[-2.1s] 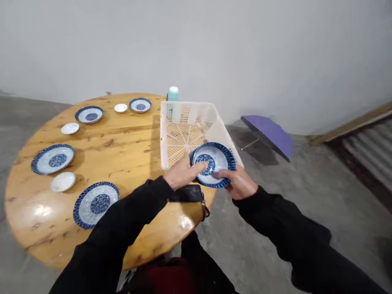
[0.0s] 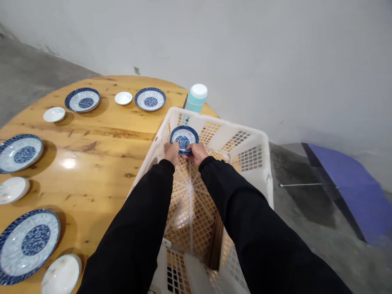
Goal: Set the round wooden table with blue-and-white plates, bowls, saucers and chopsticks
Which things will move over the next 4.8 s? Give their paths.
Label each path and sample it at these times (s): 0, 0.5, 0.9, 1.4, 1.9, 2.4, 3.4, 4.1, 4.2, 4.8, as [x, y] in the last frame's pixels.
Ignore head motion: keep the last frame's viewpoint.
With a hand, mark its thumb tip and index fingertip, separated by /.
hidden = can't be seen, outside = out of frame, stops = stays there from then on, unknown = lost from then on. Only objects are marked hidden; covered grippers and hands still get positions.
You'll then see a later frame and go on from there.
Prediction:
stack of blue-and-white bowls: [184, 140] [183, 139] [185, 148] stops
left hand: [180, 144]/[180, 142] [181, 141]/[180, 141] [186, 149]/[181, 147] outside outside outside outside outside outside outside
right hand: [186, 149]/[188, 144] [184, 146]/[186, 144] [195, 141]/[198, 143] [294, 283]/[279, 251] outside outside outside outside outside outside

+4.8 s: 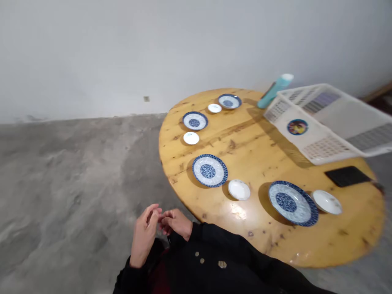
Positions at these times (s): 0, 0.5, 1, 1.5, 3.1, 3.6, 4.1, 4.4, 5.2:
blue-and-white plate: [229, 101] [229, 101] [229, 101] [229, 101] [230, 97] [224, 89] [193, 117] [194, 122] [193, 126]
left hand: [157, 210]/[159, 206] [151, 168]/[156, 168] [142, 148]/[147, 152] [161, 119]/[162, 124] [222, 92]/[220, 92] [212, 81]/[210, 84] [188, 103]/[184, 103] [187, 106]/[182, 104] [188, 108]/[183, 110]
right hand: [159, 221]/[159, 223] [151, 176]/[152, 179] [139, 157]/[140, 161] [158, 133]/[158, 135] [180, 115]/[177, 123] [196, 111]/[195, 117] [197, 111]/[193, 117] [196, 118]/[195, 123] [199, 126]/[196, 131]

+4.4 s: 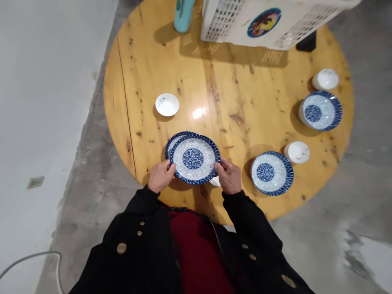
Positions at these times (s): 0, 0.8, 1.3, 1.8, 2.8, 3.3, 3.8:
blue-and-white plate: [194, 158] [187, 155] [185, 152] [195, 154] [315, 279] [311, 214] [291, 178]
left hand: [175, 165]/[170, 174] [169, 159]/[165, 168] [169, 154]/[165, 158] [178, 154]/[171, 157] [301, 266]/[299, 269] [295, 209]/[292, 216] [275, 178]/[274, 182]
right hand: [214, 163]/[212, 164] [208, 155]/[211, 161] [205, 151]/[205, 155] [222, 161]/[218, 163] outside [347, 229]/[334, 225] [325, 181]/[315, 182]

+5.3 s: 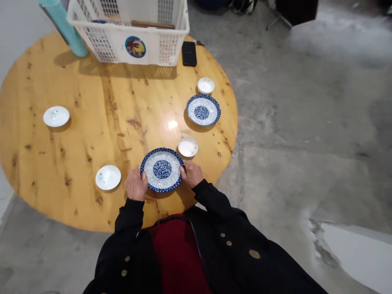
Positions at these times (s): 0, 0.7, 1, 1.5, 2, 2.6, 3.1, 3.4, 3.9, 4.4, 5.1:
blue-and-white plate: [162, 170] [163, 175] [176, 190] [263, 215] [297, 209] [296, 152] [272, 124] [253, 103] [232, 100] [213, 104] [207, 109]
left hand: [143, 173]/[141, 166] [147, 174]/[148, 176] [159, 185]/[159, 186] [242, 205]/[238, 206] [277, 199]/[271, 199] [277, 149]/[273, 152] [257, 126]/[255, 131] [244, 111]/[240, 113] [225, 111]/[225, 114] [208, 116]/[208, 118] [203, 120]/[197, 122]
right hand: [181, 167]/[181, 165] [178, 178]/[180, 181] [192, 195]/[191, 195] [285, 225]/[274, 224] [320, 218]/[305, 218] [315, 154]/[306, 160] [287, 119]/[280, 126] [264, 94]/[259, 100] [240, 90]/[239, 94] [220, 93]/[218, 96] [213, 99]/[208, 96]

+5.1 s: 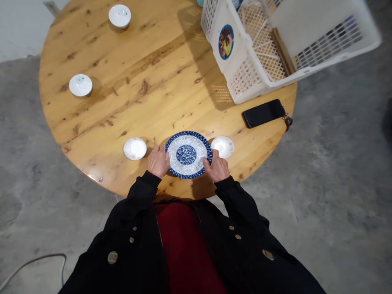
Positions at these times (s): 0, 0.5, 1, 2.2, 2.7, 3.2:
blue-and-white plate: [187, 154] [188, 153] [186, 152] [191, 187] [260, 224] [329, 248]
left hand: [167, 152]/[166, 148] [168, 151]/[166, 143] [172, 146]/[170, 145] [178, 172]/[178, 163] unknown
right hand: [204, 158]/[209, 152] [202, 157]/[210, 148] [200, 158]/[199, 159] [208, 193]/[205, 181] [284, 235]/[268, 218] [341, 252]/[314, 233]

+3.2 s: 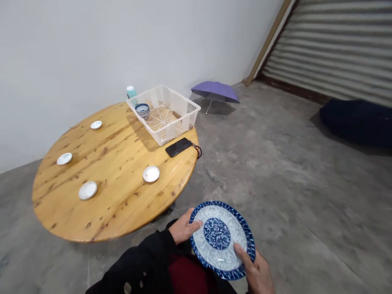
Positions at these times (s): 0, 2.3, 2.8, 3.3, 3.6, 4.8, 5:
blue-and-white plate: [219, 238] [166, 130] [166, 131] [165, 128] [168, 131] stops
right hand: [235, 242]/[233, 237] [169, 126]/[168, 124] [170, 127]/[169, 126] [170, 126]/[170, 127] [162, 111]/[160, 111] [196, 215]/[195, 215] [180, 236]/[179, 237]

